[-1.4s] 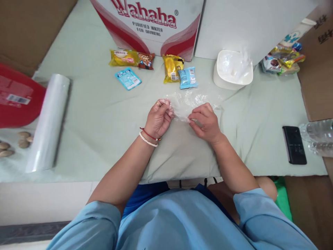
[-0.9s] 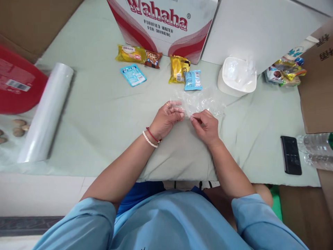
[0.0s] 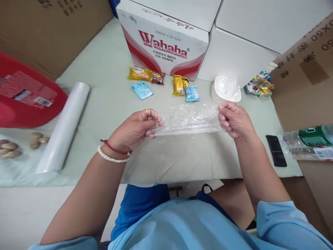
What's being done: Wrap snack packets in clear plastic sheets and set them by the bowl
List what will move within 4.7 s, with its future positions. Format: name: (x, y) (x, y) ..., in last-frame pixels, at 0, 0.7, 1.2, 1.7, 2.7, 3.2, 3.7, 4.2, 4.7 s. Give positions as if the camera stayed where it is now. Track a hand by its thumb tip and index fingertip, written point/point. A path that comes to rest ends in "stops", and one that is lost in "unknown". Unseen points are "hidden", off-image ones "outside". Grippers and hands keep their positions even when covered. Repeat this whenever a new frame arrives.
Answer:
clear plastic sheet: (188, 120) (174, 116) (212, 107) (212, 132) (205, 132) (175, 152) (175, 132) (178, 139) (181, 133)
left hand: (161, 126)/(158, 121) (152, 109)/(144, 103) (185, 122)/(187, 114) unknown
right hand: (216, 106)/(221, 110) (198, 116)/(199, 114) (202, 129)/(204, 126) (199, 145)/(198, 142) (212, 140)/(215, 140) (221, 138)/(212, 141) (198, 116)/(204, 106) (199, 125)/(203, 112) (195, 132)/(198, 118)

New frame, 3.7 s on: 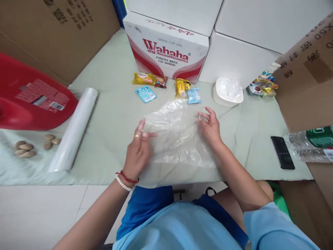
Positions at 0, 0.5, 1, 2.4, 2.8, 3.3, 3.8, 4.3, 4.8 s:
clear plastic sheet: (177, 133) (180, 140) (183, 135) stops
yellow snack packet with black stripe: (186, 85) (186, 85) (186, 85) (180, 82) (165, 72) (166, 83) (194, 117) (184, 128) (186, 128)
brown snack packet: (161, 82) (161, 82) (161, 82) (161, 82) (161, 82) (166, 91) (185, 132) (180, 133) (183, 134)
left hand: (150, 134)/(144, 125) (162, 144)/(169, 137) (174, 134)/(171, 120) (170, 132)/(167, 119) stops
right hand: (199, 118)/(205, 108) (200, 126)/(204, 113) (197, 133)/(199, 119) (184, 88)/(184, 80) (162, 77)/(169, 76) (166, 94)/(165, 86) (189, 124)/(191, 122) (183, 135)/(186, 121) (189, 135)/(186, 121)

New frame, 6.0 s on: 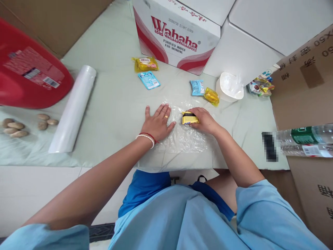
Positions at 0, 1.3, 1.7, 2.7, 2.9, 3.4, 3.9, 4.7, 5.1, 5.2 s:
clear plastic sheet: (186, 128) (186, 129) (187, 120) (188, 119) (190, 119) (191, 120) (186, 120) (184, 125) stops
yellow snack packet with black stripe: (190, 118) (187, 126) (187, 126) (187, 121) (194, 121) (195, 122) (198, 123) (189, 126) stops
brown snack packet: hidden (197, 126) (197, 126) (195, 124) (198, 124) (191, 130) (200, 126) hidden hidden hidden
left hand: (174, 121)/(172, 107) (157, 151)/(160, 151) (163, 117)/(159, 117) (186, 125)/(188, 109) (191, 126)/(195, 111) (185, 124)/(188, 121) (193, 128)/(197, 123) (184, 129)/(195, 128) (162, 93)/(164, 97) (175, 102)/(172, 105)
right hand: (190, 125)/(185, 112) (214, 154)/(211, 155) (215, 121)/(212, 122) (206, 117)/(203, 118) (206, 117)/(203, 117) (210, 115)/(207, 116) (198, 106)/(195, 100) (195, 123)/(189, 123) (195, 128)/(188, 129) (194, 129)/(188, 130)

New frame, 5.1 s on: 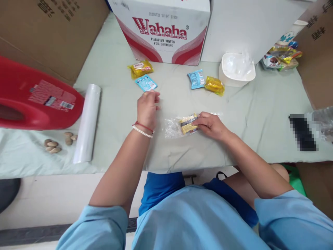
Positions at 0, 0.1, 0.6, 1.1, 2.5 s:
clear plastic sheet: (186, 125) (187, 126) (186, 126) (199, 123) (206, 131)
yellow snack packet with black stripe: (188, 124) (189, 124) (184, 128) (192, 123) (208, 133)
left hand: (157, 94)/(161, 97) (172, 100)/(170, 104) (178, 129)/(173, 132) (188, 123)/(190, 119) (202, 133)/(207, 129)
right hand: (198, 124)/(191, 126) (198, 125)/(191, 127) (195, 132)/(187, 131) (211, 118)/(208, 115) (211, 127)/(209, 128)

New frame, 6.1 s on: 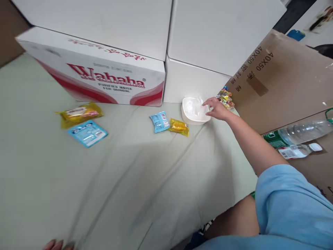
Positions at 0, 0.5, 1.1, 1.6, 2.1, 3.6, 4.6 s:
clear plastic sheet: (202, 108) (208, 106) (198, 111) (159, 158) (163, 169) (154, 174) (152, 171)
right hand: (207, 112)/(204, 107) (214, 109)/(219, 110) (200, 110)/(202, 108) (170, 158)/(173, 153) (165, 168)/(167, 163) (157, 173)/(155, 161) (161, 171)/(163, 166)

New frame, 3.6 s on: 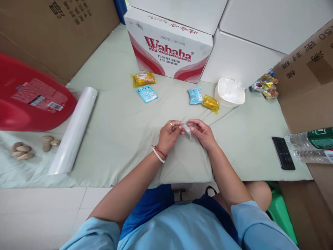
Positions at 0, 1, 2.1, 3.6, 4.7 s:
left hand: (184, 127)/(183, 125) (182, 127)/(175, 122) (188, 132)/(185, 130) (182, 134)/(180, 133) (199, 136)/(197, 132)
right hand: (190, 129)/(189, 122) (194, 128)/(195, 127) (186, 135)/(188, 131) (207, 119)/(203, 119) (202, 124)/(201, 125)

